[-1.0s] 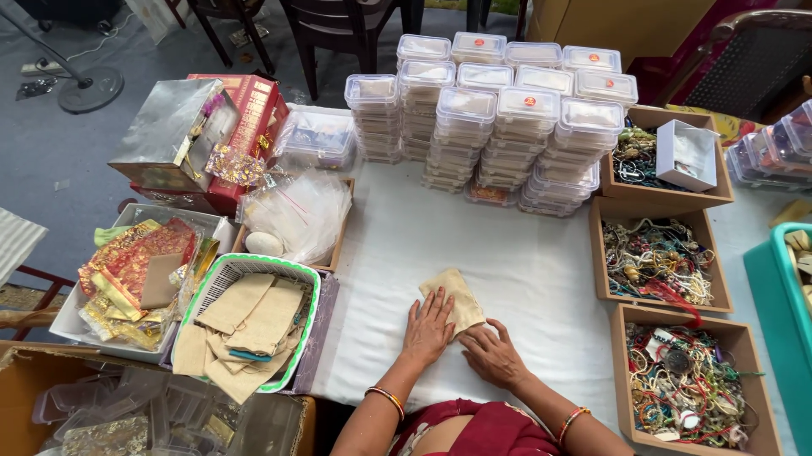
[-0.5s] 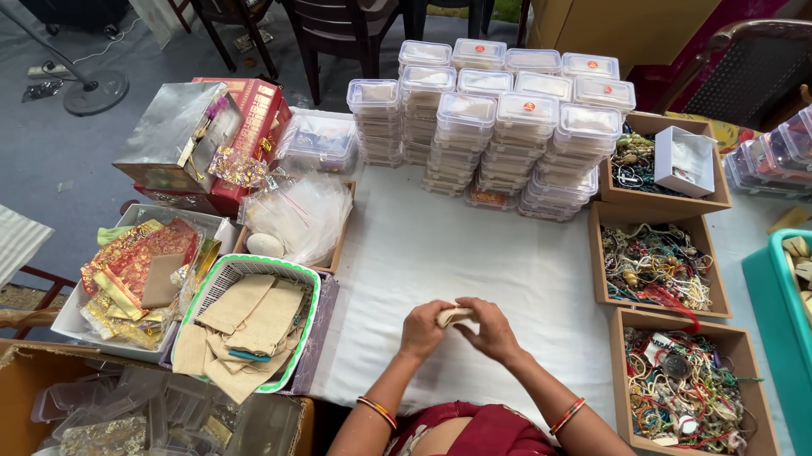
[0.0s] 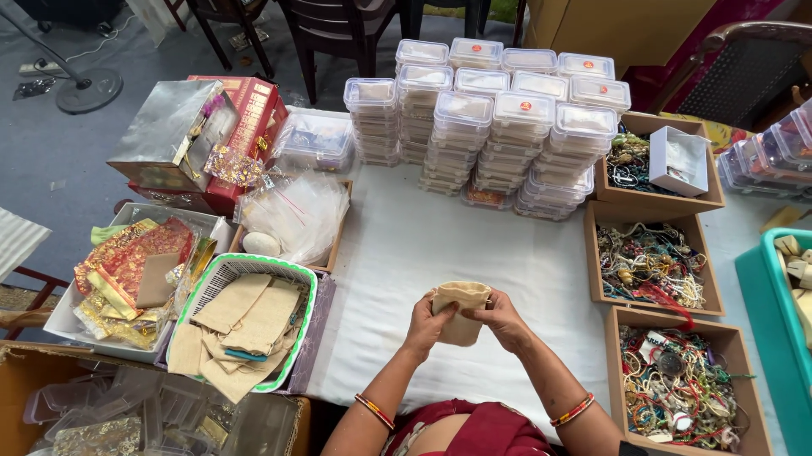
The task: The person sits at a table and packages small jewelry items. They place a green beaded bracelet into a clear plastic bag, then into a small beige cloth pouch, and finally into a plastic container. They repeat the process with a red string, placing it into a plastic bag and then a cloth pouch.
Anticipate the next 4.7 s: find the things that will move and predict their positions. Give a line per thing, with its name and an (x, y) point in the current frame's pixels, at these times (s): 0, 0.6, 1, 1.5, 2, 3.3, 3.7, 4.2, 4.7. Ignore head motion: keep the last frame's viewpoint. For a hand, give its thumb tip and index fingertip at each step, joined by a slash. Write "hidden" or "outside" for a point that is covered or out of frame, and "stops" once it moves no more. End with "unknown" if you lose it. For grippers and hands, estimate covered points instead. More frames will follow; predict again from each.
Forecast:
left hand: (456, 301)/(456, 295) (453, 306)/(452, 298) (430, 341)/(441, 332) (436, 335)/(447, 328) (432, 343)/(429, 335) (437, 335)/(446, 318) (446, 343)/(451, 322) (441, 320)/(444, 305) (441, 318)/(439, 297)
right hand: (464, 311)/(461, 294) (472, 311)/(469, 297) (484, 336)/(478, 328) (466, 330)/(464, 322) (467, 333)/(465, 330) (460, 340)/(455, 321) (467, 327)/(463, 324) (463, 316)/(463, 314) (464, 317)/(467, 302)

